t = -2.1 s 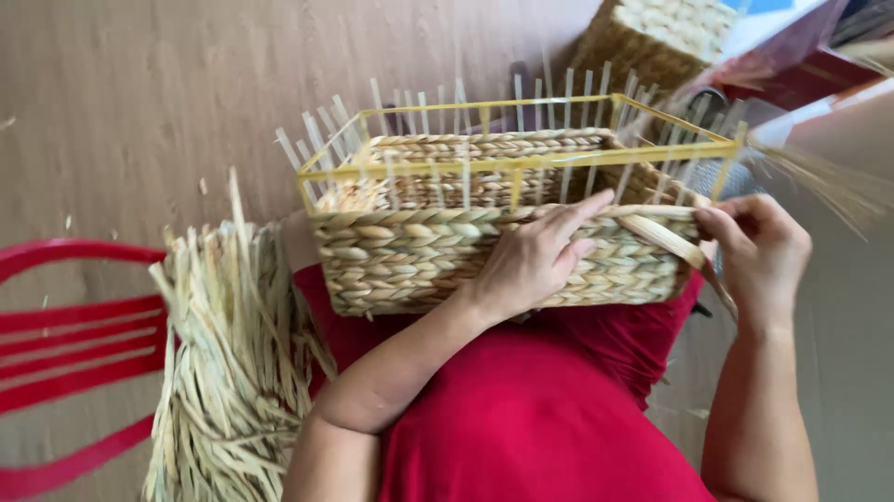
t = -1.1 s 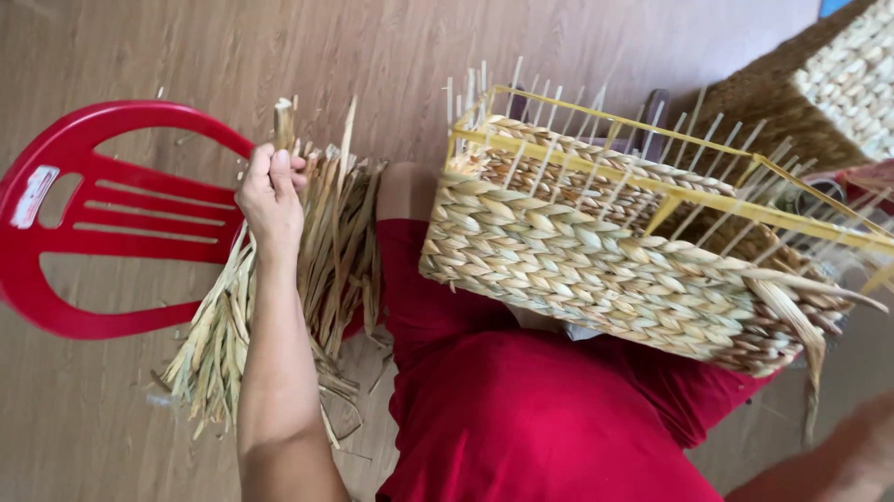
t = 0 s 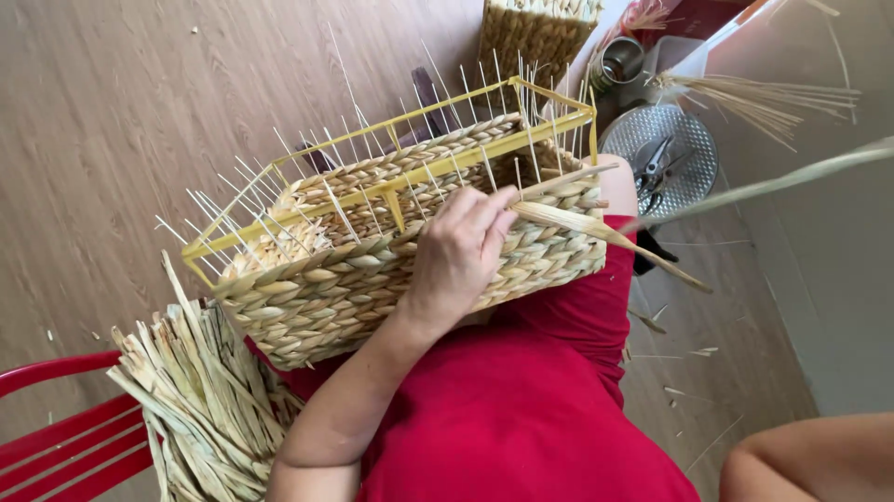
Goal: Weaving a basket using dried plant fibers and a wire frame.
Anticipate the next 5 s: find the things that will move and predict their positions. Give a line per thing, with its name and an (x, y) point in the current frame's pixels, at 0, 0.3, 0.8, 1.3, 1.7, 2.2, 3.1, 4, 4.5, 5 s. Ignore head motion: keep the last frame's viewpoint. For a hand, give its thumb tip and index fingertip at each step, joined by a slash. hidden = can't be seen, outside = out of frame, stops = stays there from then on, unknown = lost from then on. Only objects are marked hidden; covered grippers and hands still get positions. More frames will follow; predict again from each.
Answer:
thick tan dried fiber strand: (761, 187) (857, 196) (667, 193) (646, 183) (724, 187) (693, 170) (654, 164) (709, 189) (727, 203) (608, 189)
pale twisted dried fiber strand: (615, 238) (617, 242) hidden hidden hidden hidden (590, 227) (627, 148) (670, 189) hidden
left hand: (520, 220)/(517, 196) (532, 200)/(531, 180) (513, 214)/(506, 208) (515, 193)/(504, 186) (539, 203)/(539, 186) (530, 190)/(524, 182) (521, 178)/(517, 175) (549, 183)/(537, 176) (555, 199)/(552, 183) (567, 184)/(565, 172)
right hand: (862, 239)/(864, 223) (734, 216)/(769, 190) (550, 196)/(547, 174) (534, 203)/(549, 180) (578, 211)/(585, 201) (550, 170)/(551, 146) (615, 181)/(632, 163) (585, 198)/(579, 171) (574, 184)/(587, 170) (600, 201)/(611, 171)

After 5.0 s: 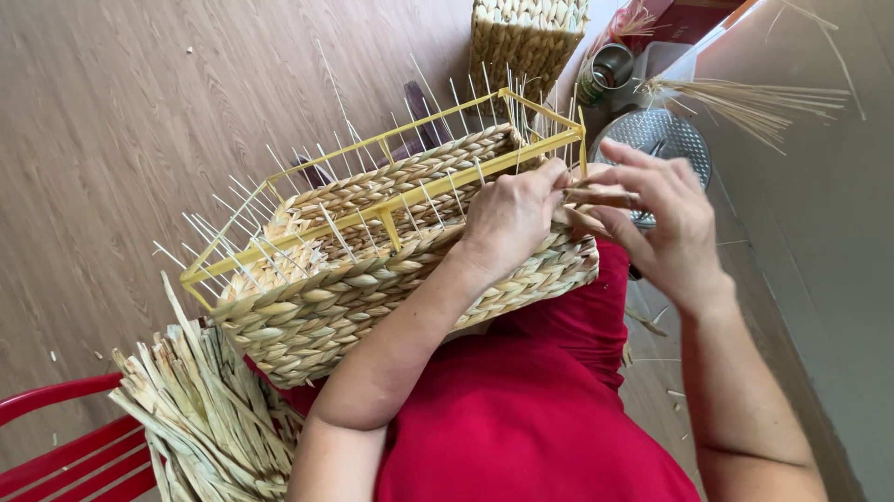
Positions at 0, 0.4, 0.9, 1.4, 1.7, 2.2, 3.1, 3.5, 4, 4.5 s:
woven basket with yellow wire frame: (402, 243) (406, 241) (402, 247) (402, 246) (400, 245) (400, 241) (399, 251) (404, 248) (397, 244) (397, 279)
thick tan dried fiber strand: (601, 197) (582, 217) (606, 215) (519, 70) (518, 187) (556, 135) (653, 170) (666, 175) (690, 184) (730, 200)
pale twisted dried fiber strand: hidden hidden hidden hidden (589, 233) (601, 224) (604, 227) (720, 164) hidden hidden
left hand: (561, 192)/(558, 180) (553, 179)/(559, 169) (571, 222)/(558, 153) (577, 219)/(559, 216) (567, 187)/(559, 178) (564, 177)/(570, 176) (556, 199)/(574, 162) (575, 189)/(584, 171) (587, 163)/(585, 148) (482, 174)/(480, 161)
right hand: (592, 211)/(602, 181) (595, 196)/(603, 187) (632, 231)/(639, 215) (561, 185)/(562, 169) (591, 167)/(589, 138) (623, 154)/(621, 136) (662, 208)/(625, 205) (632, 174)/(627, 161) (606, 167)/(609, 152) (657, 169)/(646, 143)

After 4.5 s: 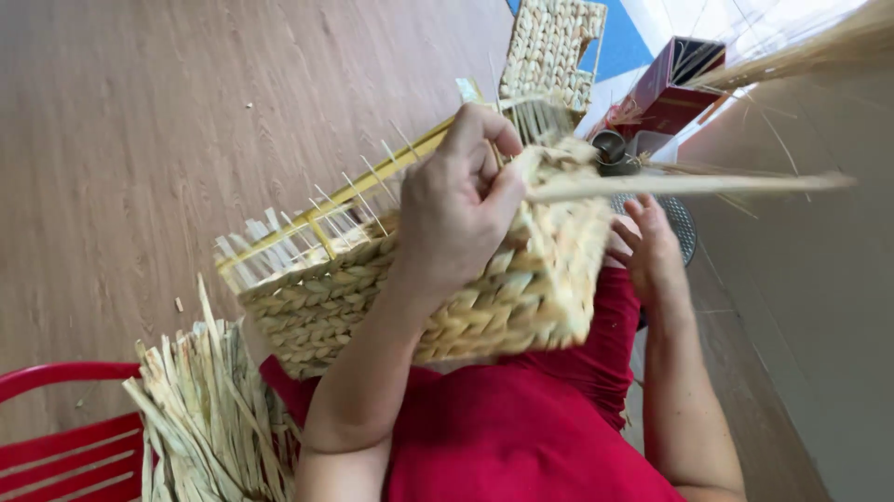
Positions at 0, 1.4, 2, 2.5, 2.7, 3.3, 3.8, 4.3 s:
woven basket with yellow wire frame: (426, 244) (432, 359) (414, 381) (419, 374) (424, 371) (425, 368) (418, 380) (440, 360)
thick tan dried fiber strand: (684, 184) outside outside outside outside outside (431, 493) (496, 443)
pale twisted dried fiber strand: hidden (536, 452) (494, 493) outside (469, 456) (388, 419) (385, 435) hidden
left hand: (501, 166)/(501, 153) (338, 428)/(322, 425) (324, 442)/(318, 434) (330, 445)/(315, 443) (335, 425)/(325, 417) (348, 440)/(339, 425) (331, 419)/(332, 412) (357, 407)/(341, 398)
right hand: (643, 210)/(634, 192) (643, 366)/(647, 349) (381, 401)/(372, 390) (401, 402)/(403, 394) (440, 427)/(424, 426) (420, 415)/(423, 392) (415, 496)/(402, 492) (395, 408)/(378, 382)

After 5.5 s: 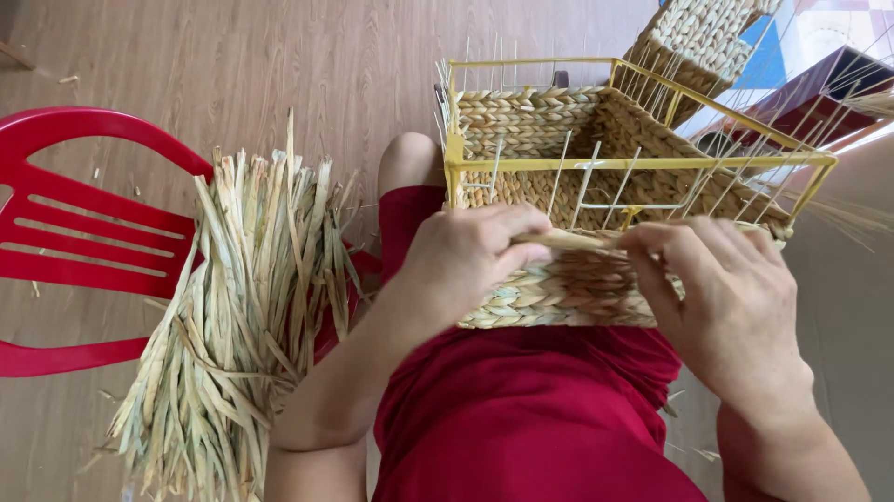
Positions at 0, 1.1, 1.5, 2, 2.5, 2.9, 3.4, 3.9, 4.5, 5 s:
thick tan dried fiber strand: (580, 243) (565, 264) (588, 274) (594, 272) (737, 244) (717, 229) (628, 240) (652, 249) hidden hidden
pale twisted dried fiber strand: hidden (677, 261) (653, 249) (770, 303) (678, 327) (657, 315) (631, 300) (619, 274) (774, 214) (722, 317)
left hand: (549, 254)/(545, 229) (519, 229)/(518, 219) (549, 230)/(550, 220) (516, 226)/(519, 194) (567, 247)/(562, 228) (557, 221)/(552, 215) (579, 234)/(583, 222) (572, 253)/(576, 201) (593, 234)/(590, 219) (585, 223)/(576, 213)
right hand: (630, 264)/(639, 246) (601, 224)/(593, 216) (622, 272)/(648, 226) (639, 279)/(621, 259) (643, 246)/(627, 198) (585, 258)/(590, 248) (659, 253)/(685, 245) (636, 295)/(642, 272) (630, 223)/(644, 174) (644, 269)/(629, 256)

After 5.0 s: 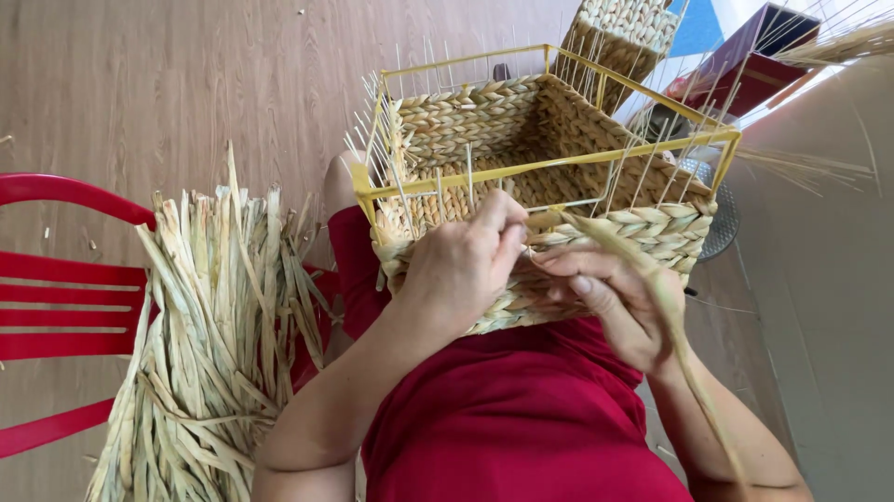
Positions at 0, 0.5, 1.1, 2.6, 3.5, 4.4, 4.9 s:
woven basket with yellow wire frame: (538, 192) (539, 193) (538, 189) (542, 195) (548, 198) (575, 201) (543, 222)
thick tan dried fiber strand: hidden (584, 289) (585, 257) hidden (604, 210) (616, 225) (616, 225)
pale twisted dried fiber strand: (664, 300) (604, 230) hidden (568, 261) (617, 281) (612, 293) (612, 293)
left hand: (522, 225)/(511, 216) (533, 229)/(540, 221) (545, 267)/(534, 202) (542, 238)/(522, 235) (550, 213)/(534, 207) (397, 283)/(394, 265) (207, 302)/(186, 305)
right hand: (581, 265)/(566, 253) (625, 232)/(648, 218) (622, 279)/(623, 258) (580, 212)/(581, 198) (636, 209)/(660, 219) (759, 233)/(751, 234) (694, 257)/(661, 226)

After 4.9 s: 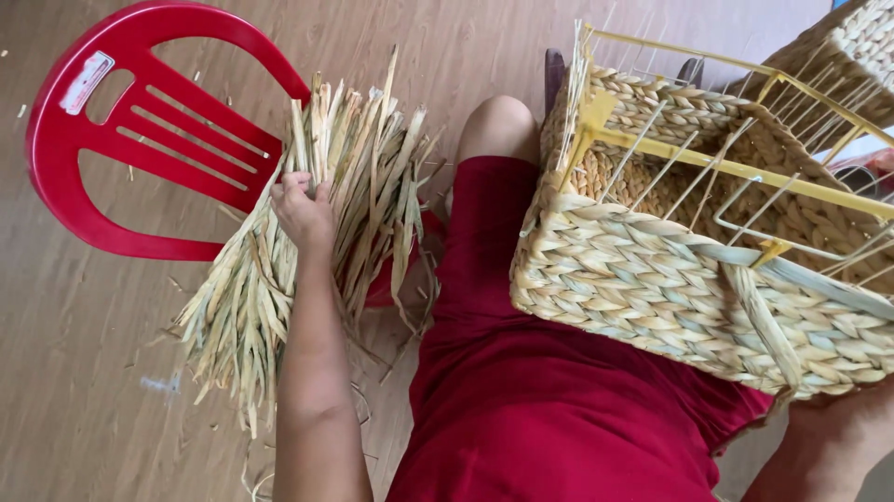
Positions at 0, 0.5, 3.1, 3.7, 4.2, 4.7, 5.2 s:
woven basket with yellow wire frame: (712, 237) (713, 233) (791, 219) (768, 213) (760, 209) stops
pale twisted dried fiber strand: (779, 349) (779, 349) (779, 349) (740, 277) hidden hidden hidden
flat yellowish dried fiber strand: (320, 139) (327, 128) hidden outside outside outside outside
left hand: (325, 183)/(308, 179) (314, 170)/(303, 157) (726, 272)/(761, 241) (751, 248)/(768, 224) (739, 244)/(759, 213) (734, 249)/(754, 215) (755, 236)/(759, 206)

